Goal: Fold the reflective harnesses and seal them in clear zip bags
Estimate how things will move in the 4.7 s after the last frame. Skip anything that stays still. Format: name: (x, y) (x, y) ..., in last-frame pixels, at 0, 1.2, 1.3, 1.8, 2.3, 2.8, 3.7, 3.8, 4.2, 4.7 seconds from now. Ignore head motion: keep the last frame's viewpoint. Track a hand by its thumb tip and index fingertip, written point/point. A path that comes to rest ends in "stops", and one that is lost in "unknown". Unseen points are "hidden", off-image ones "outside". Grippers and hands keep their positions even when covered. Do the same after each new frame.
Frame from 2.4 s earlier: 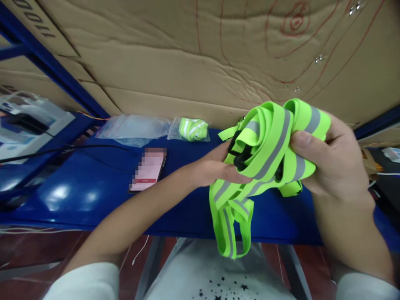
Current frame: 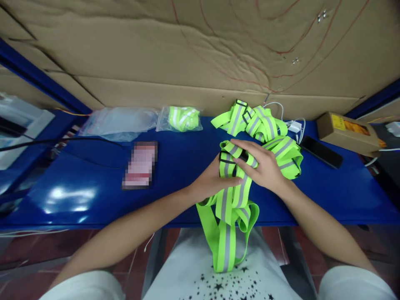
left hand: (246, 179)/(242, 154) (236, 182)/(243, 165) unknown
right hand: (236, 160)/(230, 141) (244, 156)/(250, 132) (247, 155)/(252, 133) (243, 175)/(233, 157) (244, 166)/(227, 153) (237, 182)/(232, 146) (236, 172)/(232, 152) (235, 167)/(234, 158) (242, 168)/(241, 170) (252, 161)/(246, 158)

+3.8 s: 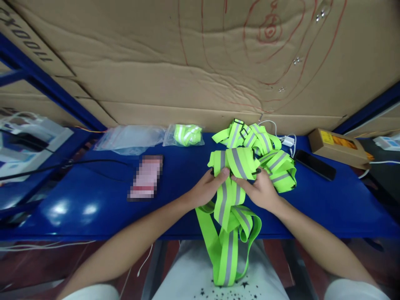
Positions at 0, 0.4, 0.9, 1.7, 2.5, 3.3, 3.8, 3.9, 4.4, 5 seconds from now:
neon green reflective harness with black buckle: (229, 200) (232, 206) (235, 201) (242, 217) (240, 213) (245, 205) (232, 199) (230, 198) (237, 199) (234, 196)
left hand: (232, 169)/(239, 169) (236, 181)/(226, 158) (232, 175)/(224, 165) (240, 229)/(246, 212) (235, 213)/(238, 194) (233, 180)/(230, 170) (211, 158)/(215, 149) (210, 159)/(216, 148) (218, 161)/(224, 152) (212, 156)/(212, 146)
right hand: (233, 178)/(232, 170) (239, 180)/(238, 181) (248, 173)/(242, 170) (250, 168)/(250, 173) (248, 175)/(235, 175) (272, 197)/(262, 165) (242, 195)/(242, 186) (248, 176)/(243, 164) (233, 180)/(233, 169) (230, 170)/(235, 145)

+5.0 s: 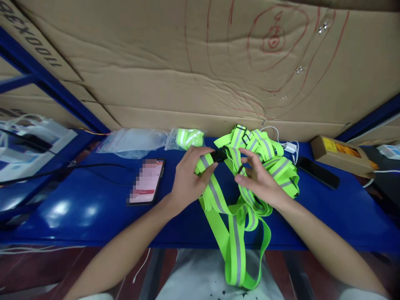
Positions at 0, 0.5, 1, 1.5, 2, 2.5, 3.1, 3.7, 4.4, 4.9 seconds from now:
neon green reflective harness with black buckle: (236, 204) (236, 203) (237, 204) (235, 205) (238, 210) (238, 208) (237, 209) (236, 211) (236, 212) (231, 212)
left hand: (215, 163)/(215, 153) (217, 164)/(214, 153) (213, 162)/(214, 153) (219, 162)/(212, 152) (225, 165)/(217, 165) (222, 164)/(215, 160) (222, 166)/(218, 156) (218, 162)/(219, 162) (229, 183)/(241, 156) (219, 172)/(223, 154)
right hand: (233, 177)/(238, 151) (251, 161)/(242, 155) (247, 170)/(243, 164) (240, 177)/(238, 162) (241, 169)/(243, 171) (244, 171)/(241, 162) (250, 166)/(243, 153) (253, 159)/(248, 151) (240, 166)/(235, 167) (225, 172)/(223, 149)

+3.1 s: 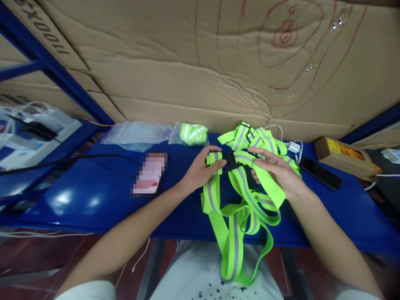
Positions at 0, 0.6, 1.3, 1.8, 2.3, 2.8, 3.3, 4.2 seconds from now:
neon green reflective harness with black buckle: (239, 204) (238, 206) (239, 207) (233, 207) (234, 206) (235, 206) (241, 182) (240, 152)
left hand: (226, 161)/(221, 152) (222, 157)/(222, 158) (233, 179)/(247, 152) (223, 168)/(227, 149) (218, 166)/(224, 148) (218, 181)/(219, 148) (235, 92)/(228, 83) (220, 39)/(229, 69)
right hand: (254, 162)/(247, 149) (257, 156)/(252, 148) (245, 161)/(239, 163) (228, 167)/(227, 145) (250, 153)/(236, 145) (259, 162)/(252, 167) unknown

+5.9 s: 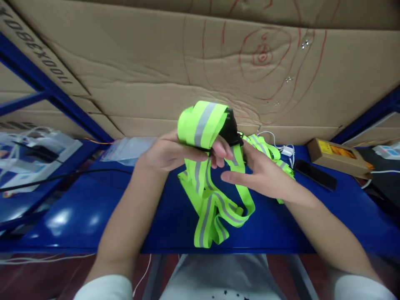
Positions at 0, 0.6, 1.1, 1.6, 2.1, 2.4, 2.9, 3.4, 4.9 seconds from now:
neon green reflective harness with black buckle: (211, 171) (226, 178) (227, 184) (226, 180) (227, 182) (229, 180) (228, 179) (230, 177) (222, 178)
left hand: (207, 159)/(219, 158) (229, 143)/(231, 145) (237, 140)/(240, 136) (222, 121)/(229, 125) (229, 136)/(236, 134) (232, 142)/(240, 139) (239, 143)/(234, 126) (240, 144)/(237, 141) (233, 132)/(244, 143)
right hand: (224, 177)/(221, 136) (238, 140)/(236, 128) (241, 132)/(246, 111) (237, 131)/(233, 116) (238, 136)/(227, 128) (239, 141)/(231, 130) (233, 132)/(231, 121) (234, 128)/(232, 124) (245, 148)/(231, 143)

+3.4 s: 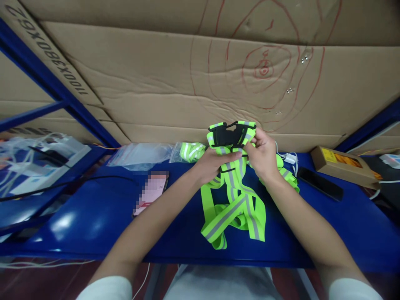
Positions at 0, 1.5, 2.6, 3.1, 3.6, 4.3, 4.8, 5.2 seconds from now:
neon green reflective harness with black buckle: (233, 185) (225, 186) (179, 125) (206, 148) (212, 151) (231, 201) (235, 207) (238, 216)
left hand: (243, 153)/(240, 149) (236, 141)/(246, 151) (160, 102)/(180, 96) (188, 114)/(205, 113) (208, 124)/(227, 129) (252, 160)/(249, 178) (249, 161)/(248, 173) (260, 196)/(256, 200)
right hand: (237, 137)/(235, 133) (247, 157)/(234, 151) (232, 184)/(228, 178) (239, 199)/(234, 180) (232, 193)/(241, 162) (228, 221)/(219, 209) (271, 176)/(253, 152) (254, 183)/(256, 154)

